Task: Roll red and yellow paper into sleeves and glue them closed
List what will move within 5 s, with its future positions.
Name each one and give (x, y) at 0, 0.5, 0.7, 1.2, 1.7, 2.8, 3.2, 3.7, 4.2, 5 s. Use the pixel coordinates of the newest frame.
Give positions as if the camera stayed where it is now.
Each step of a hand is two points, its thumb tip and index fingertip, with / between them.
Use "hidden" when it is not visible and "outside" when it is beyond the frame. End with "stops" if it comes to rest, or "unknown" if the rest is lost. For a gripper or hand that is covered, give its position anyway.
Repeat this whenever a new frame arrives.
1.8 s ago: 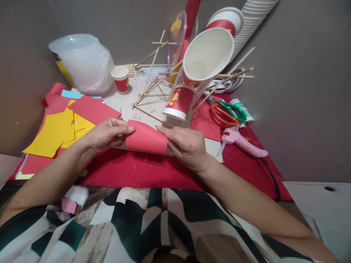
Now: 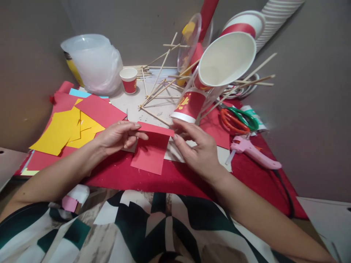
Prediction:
pink hot glue gun: (251, 150) (251, 150) (251, 150) (251, 150) (251, 150) (252, 148) (287, 147) (311, 144) (313, 150) (304, 152)
left hand: (140, 128)/(138, 129) (142, 129)/(141, 134) (144, 132)/(142, 138) (145, 133)/(146, 140) (145, 134)/(145, 139) stops
right hand: (175, 136)/(170, 122) (181, 129)/(180, 129) (173, 134)/(173, 132) (172, 135)/(170, 135) (254, 148)/(257, 141) (256, 160)/(250, 144) (274, 156)/(270, 153) (304, 149)/(278, 146) (284, 170)/(287, 164) (277, 171)/(284, 160)

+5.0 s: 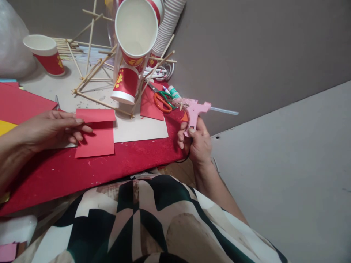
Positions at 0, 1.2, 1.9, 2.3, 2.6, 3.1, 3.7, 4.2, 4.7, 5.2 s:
curled red paper sheet: (95, 131) (95, 132) (94, 133) (95, 132) (96, 132) (96, 125) (96, 122) (96, 122) (97, 122) (99, 121)
pink hot glue gun: (194, 110) (178, 102) (172, 108) stops
left hand: (83, 128)/(87, 131) (85, 127)/(87, 132) (86, 128)/(86, 132) (84, 128)/(84, 134) (88, 130)/(85, 138) (87, 130)/(82, 141) (85, 128)/(70, 145) (87, 130)/(72, 147) (86, 131)/(76, 147) (85, 131)/(80, 137)
right hand: (187, 129)/(189, 120) (182, 114)/(180, 99) (143, 128)/(141, 127) (112, 128)/(114, 129) (121, 147)/(108, 144) (111, 138)/(112, 141) (109, 128)/(118, 132) (109, 125)/(119, 129) (109, 126)/(116, 131) (111, 127)/(117, 135)

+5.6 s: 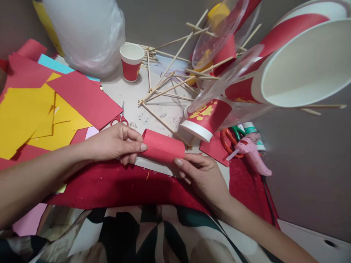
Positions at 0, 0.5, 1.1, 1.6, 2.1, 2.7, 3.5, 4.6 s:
curled red paper sheet: (163, 148) (164, 147) (165, 143) (162, 143) (167, 144) (172, 150) (176, 156) (257, 142)
small red and white paper cup: (132, 62) (132, 62) (132, 62) (132, 62) (132, 62) (131, 64) (134, 124) (152, 146)
left hand: (149, 149)/(137, 161) (151, 150)/(139, 160) (150, 157)/(149, 166) (143, 147)/(153, 136) (159, 168)/(157, 108) (134, 72)/(135, 55) (133, 142)/(124, 143) (172, 179)/(183, 126)
right hand: (174, 160)/(173, 167) (176, 160)/(177, 168) (177, 163)/(173, 168) (183, 163)/(178, 169) (184, 159)/(182, 171) (195, 162)/(194, 175) (208, 172)/(199, 182) (256, 179)/(240, 192)

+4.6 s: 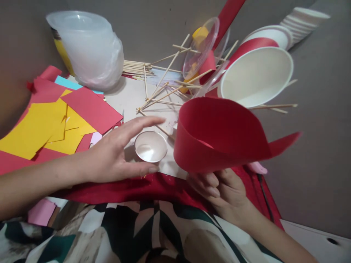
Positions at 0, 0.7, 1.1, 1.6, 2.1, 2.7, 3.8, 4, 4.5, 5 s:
curled red paper sheet: (222, 137) (211, 131) (196, 128) (193, 123) (199, 132) (194, 142) (190, 145) stops
small red and white paper cup: (150, 148) (145, 148) (146, 148) (142, 141) (143, 140) (135, 142) stops
left hand: (159, 169)/(166, 127) (139, 133)/(142, 137) (136, 134)/(142, 136) (130, 128)/(134, 129) (133, 136)/(132, 132) (128, 127)/(132, 132) (128, 144)/(132, 142) (127, 144)/(131, 142) (128, 144)/(134, 140) (123, 135)/(133, 135)
right hand: (220, 164)/(216, 179) (219, 162)/(210, 173) (208, 160)/(198, 165) (207, 158)/(200, 161) (212, 164)/(208, 173) (213, 171)/(210, 176) (212, 170)/(208, 175) (211, 171)/(209, 174) (213, 171)/(209, 176) (213, 172)/(209, 172)

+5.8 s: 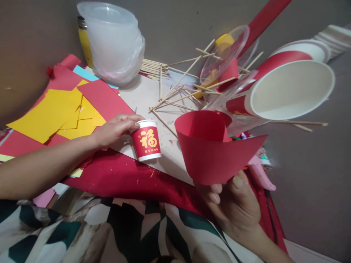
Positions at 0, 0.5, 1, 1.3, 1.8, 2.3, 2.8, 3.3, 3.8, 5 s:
curled red paper sheet: (209, 148) (207, 148) (208, 148) (206, 148) (210, 150) (208, 147) (207, 147) (211, 156) (206, 153) (210, 154)
small red and white paper cup: (146, 140) (147, 142) (150, 140) (153, 131) (149, 132) (154, 137) (154, 140) hidden hidden (154, 128)
left hand: (142, 126)/(147, 128) (146, 128)/(149, 129) (148, 141)/(154, 139) (148, 148)/(154, 144) (144, 123)/(138, 130) (147, 150)/(153, 148) (143, 149)/(164, 142) (212, 161)/(200, 132) (209, 151)/(185, 165) (230, 164)/(196, 162)
right hand: (231, 177)/(225, 181) (231, 178)/(227, 180) (230, 178)/(227, 177) (230, 177)/(226, 179) (234, 178)/(229, 178) (229, 175)/(225, 180) (234, 178)/(225, 183) (213, 180)/(206, 183) (211, 171)/(204, 181) (220, 172)/(211, 187)

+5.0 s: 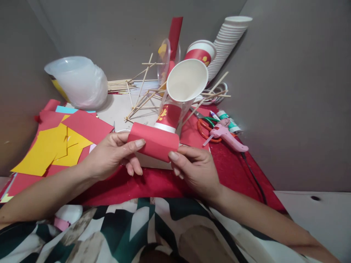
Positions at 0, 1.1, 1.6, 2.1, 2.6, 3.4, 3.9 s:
curled red paper sheet: (154, 142) (157, 147) (159, 147) (156, 146) (157, 148) (156, 148) (159, 153)
left hand: (153, 145)/(144, 151) (153, 150)/(150, 151) (154, 149)/(151, 154) (151, 147)/(147, 152) (152, 149)/(149, 154) (150, 148)/(147, 152) (150, 150)/(147, 152)
right hand: (168, 153)/(170, 166) (168, 158)/(170, 170) (168, 161)/(165, 166) (169, 158)/(172, 172) (168, 159)/(173, 173) (168, 158)/(169, 166) (171, 157)/(178, 174)

